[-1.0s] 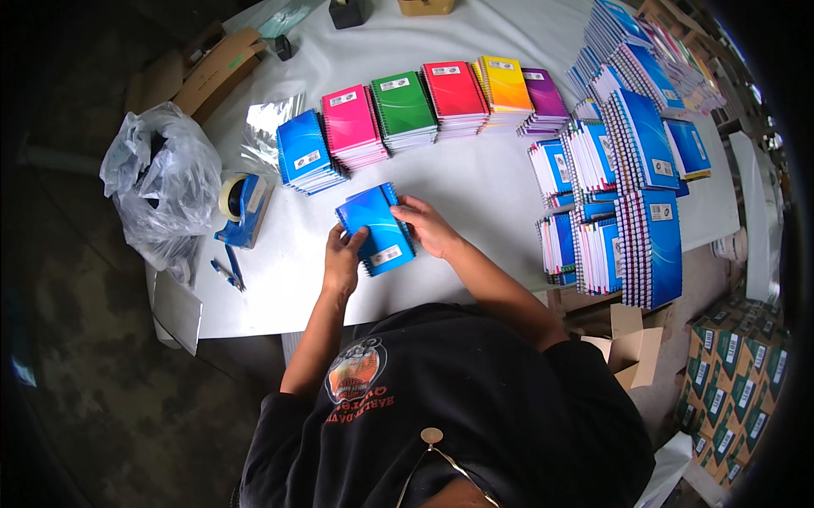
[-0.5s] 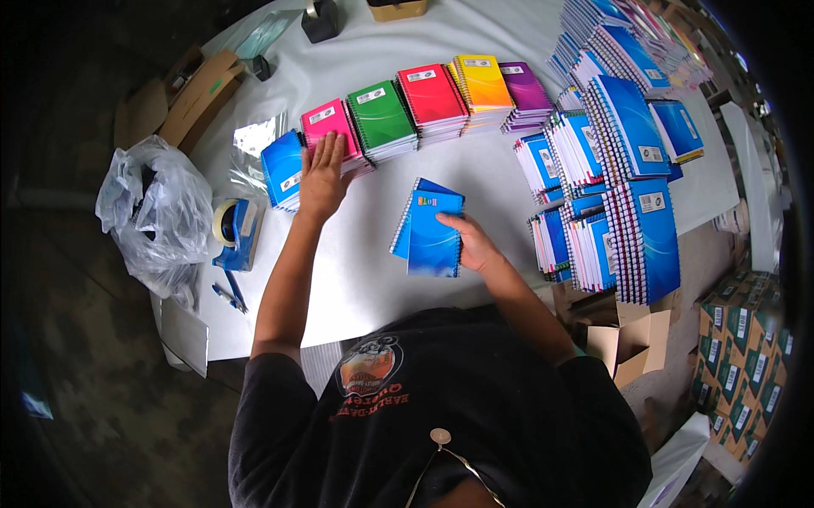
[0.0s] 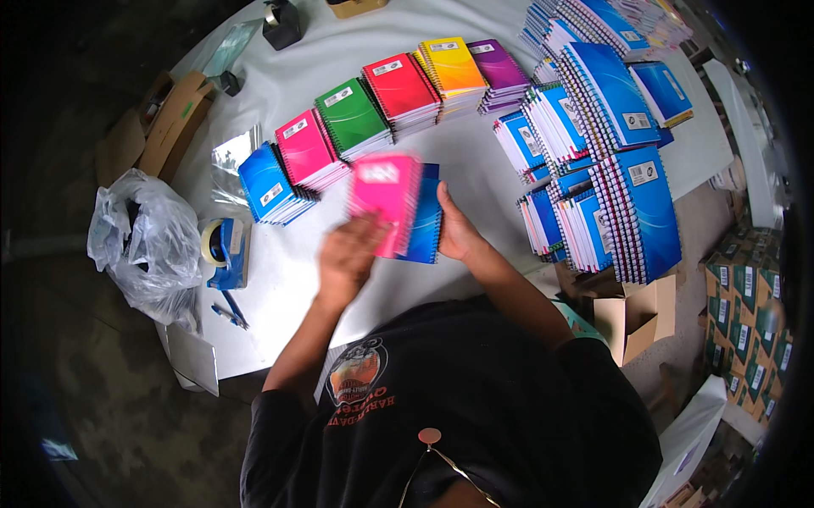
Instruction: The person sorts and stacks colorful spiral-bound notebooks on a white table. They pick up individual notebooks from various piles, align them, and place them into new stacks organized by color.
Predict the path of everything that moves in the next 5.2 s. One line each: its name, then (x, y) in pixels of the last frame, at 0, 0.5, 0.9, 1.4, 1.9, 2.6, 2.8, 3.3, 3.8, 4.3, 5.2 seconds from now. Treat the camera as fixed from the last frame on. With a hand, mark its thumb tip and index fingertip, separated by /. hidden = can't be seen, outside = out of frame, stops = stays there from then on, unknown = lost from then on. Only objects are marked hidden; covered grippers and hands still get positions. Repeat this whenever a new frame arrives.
bundle of small spiral notebooks: (420, 216) (437, 234) (424, 222) (435, 216) (416, 222) (447, 197) (451, 198) (440, 224) (447, 204) (441, 214) (417, 220)
pink spiral notebook: (384, 203) (420, 269) (425, 217) (438, 209) hidden hidden hidden hidden hidden hidden hidden
green spiral notebook: (351, 116) (351, 116) (351, 116) (392, 188) (419, 192) (447, 197) (450, 199) (447, 185) (461, 168) (454, 177) hidden
red spiral notebook: (399, 86) (399, 86) (399, 86) (399, 86) (399, 86) (399, 86) (417, 98) (439, 234) (443, 209) (437, 219) hidden
yellow spiral notebook: (453, 65) (453, 65) (453, 65) (453, 65) (453, 65) (453, 65) (453, 65) (453, 65) (423, 82) (454, 90) hidden
left hand: (364, 238)/(377, 219) (379, 250)/(395, 238) (361, 142)/(357, 116) (377, 226)/(390, 205) (404, 241)/(379, 186) (421, 114)/(407, 76) (399, 121)/(407, 107) (463, 89)/(468, 65) (404, 104)/(402, 81) (443, 94)/(455, 82) (421, 243)/(410, 210)
right hand: (433, 187)/(405, 190) (448, 198)/(410, 220) (436, 217)/(425, 202) (447, 220)/(434, 203) (422, 251)/(427, 205) (448, 193)/(449, 176) (464, 191)/(454, 177) (459, 206)/(440, 200) (471, 188)/(454, 182) (460, 194)/(443, 191) (411, 246)/(427, 197)

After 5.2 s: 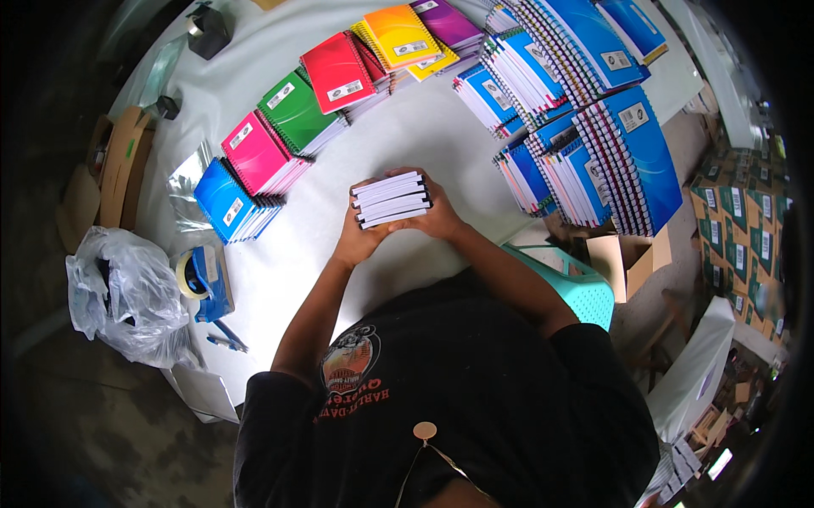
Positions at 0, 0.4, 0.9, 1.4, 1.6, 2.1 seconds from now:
bundle of small spiral notebooks: (390, 201) (394, 200) (394, 205) (396, 220) (393, 216) (398, 204)
left hand: (400, 223)/(381, 191) (401, 225)/(378, 192) (390, 190)/(378, 158) (361, 183)/(352, 156) (372, 235)/(369, 192) (402, 233)/(388, 207)
right hand: (391, 230)/(396, 174) (398, 236)/(401, 169) (408, 228)/(429, 196) (400, 233)/(425, 175) (392, 244)/(408, 168) (407, 229)/(408, 184)

